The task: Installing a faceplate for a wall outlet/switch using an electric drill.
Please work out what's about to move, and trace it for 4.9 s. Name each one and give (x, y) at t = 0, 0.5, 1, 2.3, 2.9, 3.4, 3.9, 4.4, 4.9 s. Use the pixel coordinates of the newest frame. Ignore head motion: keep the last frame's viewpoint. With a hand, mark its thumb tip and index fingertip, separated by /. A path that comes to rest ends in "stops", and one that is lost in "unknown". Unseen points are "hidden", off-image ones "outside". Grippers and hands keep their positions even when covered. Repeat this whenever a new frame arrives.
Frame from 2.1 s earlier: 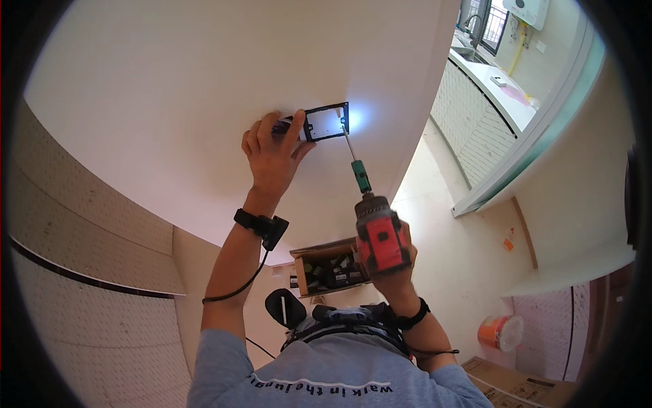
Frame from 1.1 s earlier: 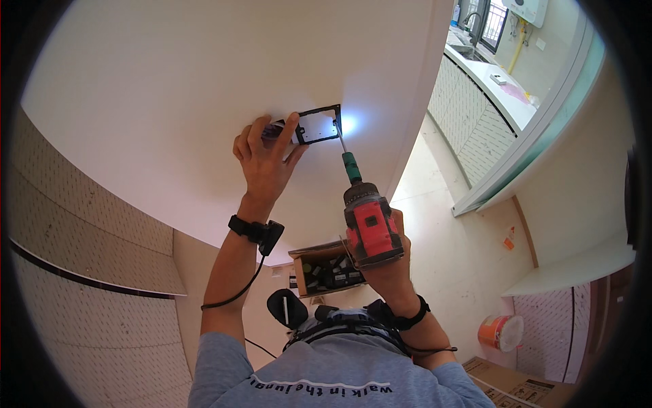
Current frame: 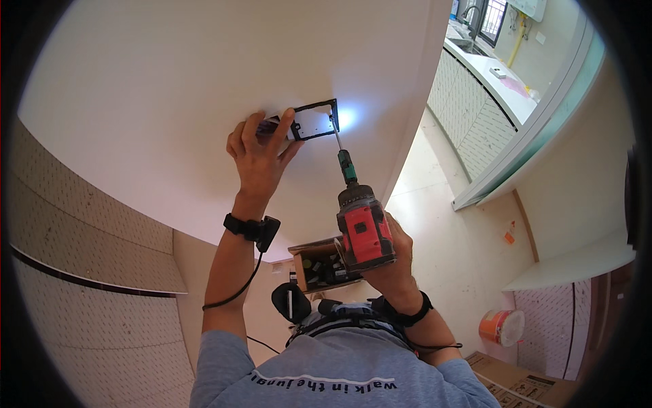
red and black cordless drill: (363, 225) (362, 222) (361, 223) (334, 231) (340, 233) (376, 225) (398, 235) (413, 231) (435, 289)
left hand: (298, 144)/(293, 115) (298, 143)/(293, 114) (298, 141)/(295, 112) (295, 140)/(299, 109) (297, 140)/(299, 110) (293, 133)/(263, 121) (331, 155)/(327, 120) (335, 160)/(333, 129) (341, 169)/(331, 130)
right hand: (349, 238)/(359, 218) (341, 242)/(364, 202) (349, 237)/(364, 209) (322, 245)/(344, 202) (328, 247)/(347, 210) (358, 238)/(377, 206) (375, 249)/(389, 222) (396, 248)/(402, 234) (431, 301)/(432, 292)

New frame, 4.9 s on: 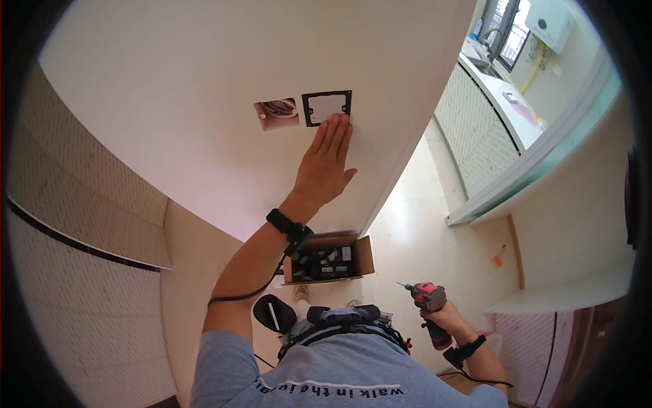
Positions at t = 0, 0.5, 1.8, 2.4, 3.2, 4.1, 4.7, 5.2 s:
red and black cordless drill: (431, 300) (434, 318) (410, 335) stops
white square switch faceplate: (273, 315) (273, 315) (264, 276) (341, 175) (358, 146) (346, 97) (334, 99) (319, 93)
left hand: (354, 166)/(351, 124) (278, 262)/(281, 253) (252, 275)/(249, 269) (312, 183)/(310, 173) (317, 146)/(319, 142) (330, 116)/(345, 86) (317, 114)/(332, 88) (293, 135)/(297, 117)
right hand: (422, 311)/(424, 302) (416, 333)/(416, 340) (415, 284)/(418, 287) (365, 193)/(358, 189) (382, 180)/(373, 175) (353, 117)/(350, 119) (347, 118)/(358, 136) (338, 119)/(351, 130)

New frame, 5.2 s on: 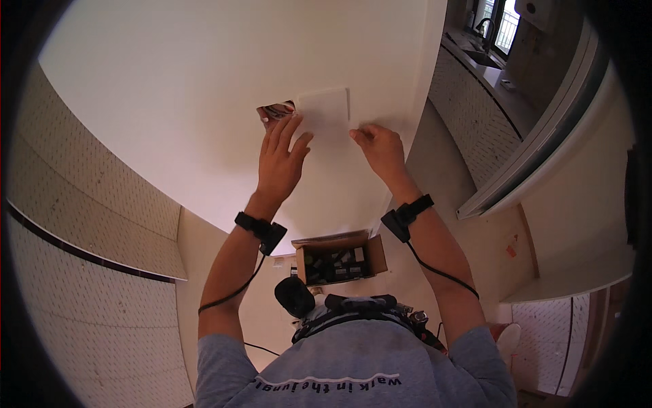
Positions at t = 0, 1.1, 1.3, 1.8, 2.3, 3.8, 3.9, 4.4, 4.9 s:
left hand: (306, 149)/(309, 132) (309, 147)/(295, 146) (304, 199)/(295, 195) (274, 269)/(268, 263) (290, 272)/(285, 266) (302, 275)/(298, 267) (299, 274)/(295, 265) (283, 186)/(276, 174) (303, 145)/(297, 133)
right hand: (348, 131)/(360, 140) (346, 157)/(348, 145) (343, 154)/(348, 118) (340, 161)/(355, 124) (342, 162)/(354, 122) (343, 163)/(353, 125) (343, 164)/(352, 134) (331, 138)/(333, 147) (334, 131)/(328, 149)

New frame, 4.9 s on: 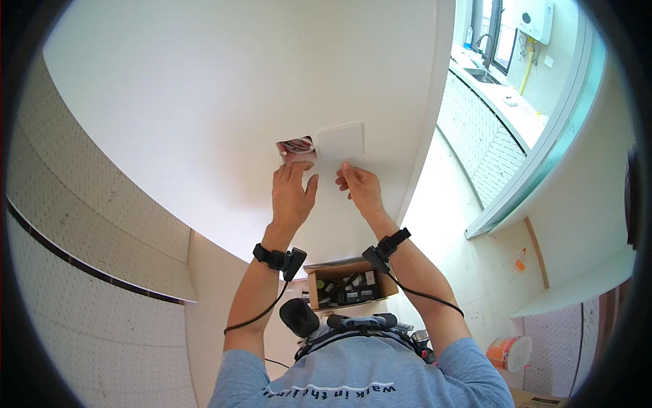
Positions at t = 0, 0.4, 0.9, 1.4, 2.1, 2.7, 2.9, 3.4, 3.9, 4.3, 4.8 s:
white square switch faceplate: (340, 142) (340, 142) (340, 142) (340, 142) (339, 144) (354, 144) (354, 144) (354, 144) (354, 144) (354, 144) (344, 144)
small clear-handled screwdriver: hidden hidden hidden hidden hidden hidden hidden (311, 309) (318, 310) (289, 317) (361, 190)
left hand: (315, 177)/(309, 165) (320, 168)/(313, 159) (319, 170)/(312, 163) (316, 173)/(309, 165) (316, 145)/(310, 146) (314, 150)/(308, 150) (309, 194)/(305, 193) (296, 304)/(295, 309) (289, 232)/(292, 219) (353, 174)/(359, 141) (326, 163)/(352, 122)
right hand: (343, 162)/(338, 180) (345, 159)/(340, 177) (355, 155)/(345, 176) (359, 153)/(348, 173) (359, 158)/(361, 159) (363, 170)/(361, 168) (350, 226)/(346, 220) (315, 308)/(319, 306) (329, 286)/(337, 297) (288, 318)/(283, 334) (363, 197)/(362, 187)

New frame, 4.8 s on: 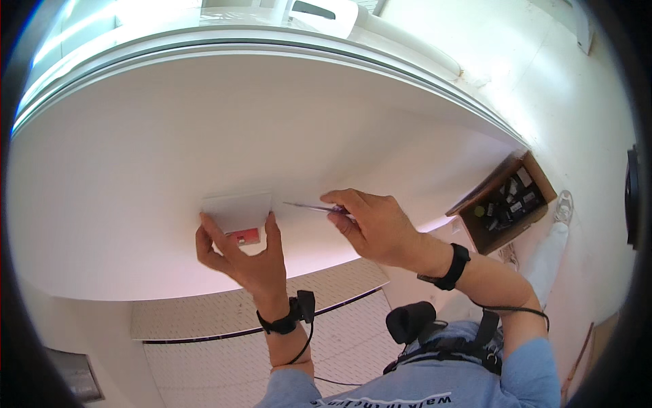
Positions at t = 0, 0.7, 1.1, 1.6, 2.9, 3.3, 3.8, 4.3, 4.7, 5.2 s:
small clear-handled screwdriver: (326, 209) (305, 211) (304, 203) (300, 206) (304, 203) (301, 199) (297, 200) (296, 218) stops
left hand: (265, 220)/(201, 213) (259, 231)/(198, 220) (260, 225)/(197, 216) (259, 223)/(199, 217) (257, 225)/(194, 214) (257, 224)/(194, 213) (255, 220)/(193, 212) (245, 233)/(202, 212) (247, 232)/(203, 212) (256, 226)/(202, 212)
right hand: (333, 219)/(328, 199) (317, 222)/(320, 207) (315, 211)/(315, 195) (311, 214)/(311, 201) (317, 216)/(320, 200) (313, 207)/(315, 194) (302, 210)/(306, 199) (302, 225)/(306, 218) stops

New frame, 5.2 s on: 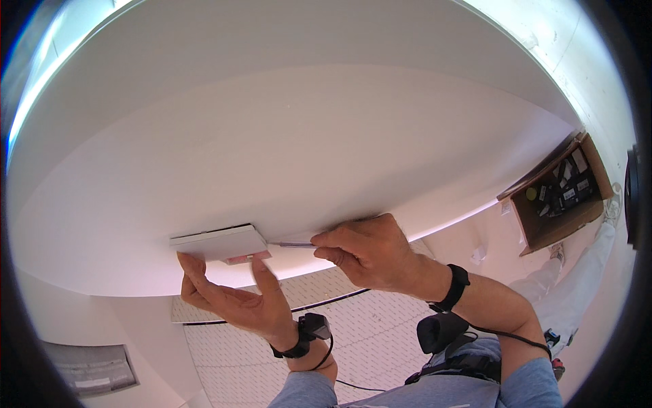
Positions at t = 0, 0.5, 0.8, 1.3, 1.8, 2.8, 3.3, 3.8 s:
white square switch faceplate: (219, 243) (229, 243) (249, 242) (354, 301) (323, 312) (317, 303) (319, 316) (305, 310)
small clear-handled screwdriver: (310, 246) (305, 246) (327, 250) (267, 304) (260, 295) (254, 298) (275, 318) (256, 289)
left hand: (254, 258)/(182, 251) (265, 245)/(182, 250) (282, 255)/(199, 253) (382, 326)/(324, 265) (252, 253)/(280, 230) (240, 242)/(259, 229) (257, 264)/(280, 252) (248, 253)/(256, 237)
right hand: (317, 254)/(321, 243) (314, 250)/(312, 242) (323, 260)/(321, 252) (287, 318)/(251, 290) (275, 307)/(247, 276) (271, 319)/(243, 266) (290, 323)/(259, 299) (274, 304)/(244, 285)

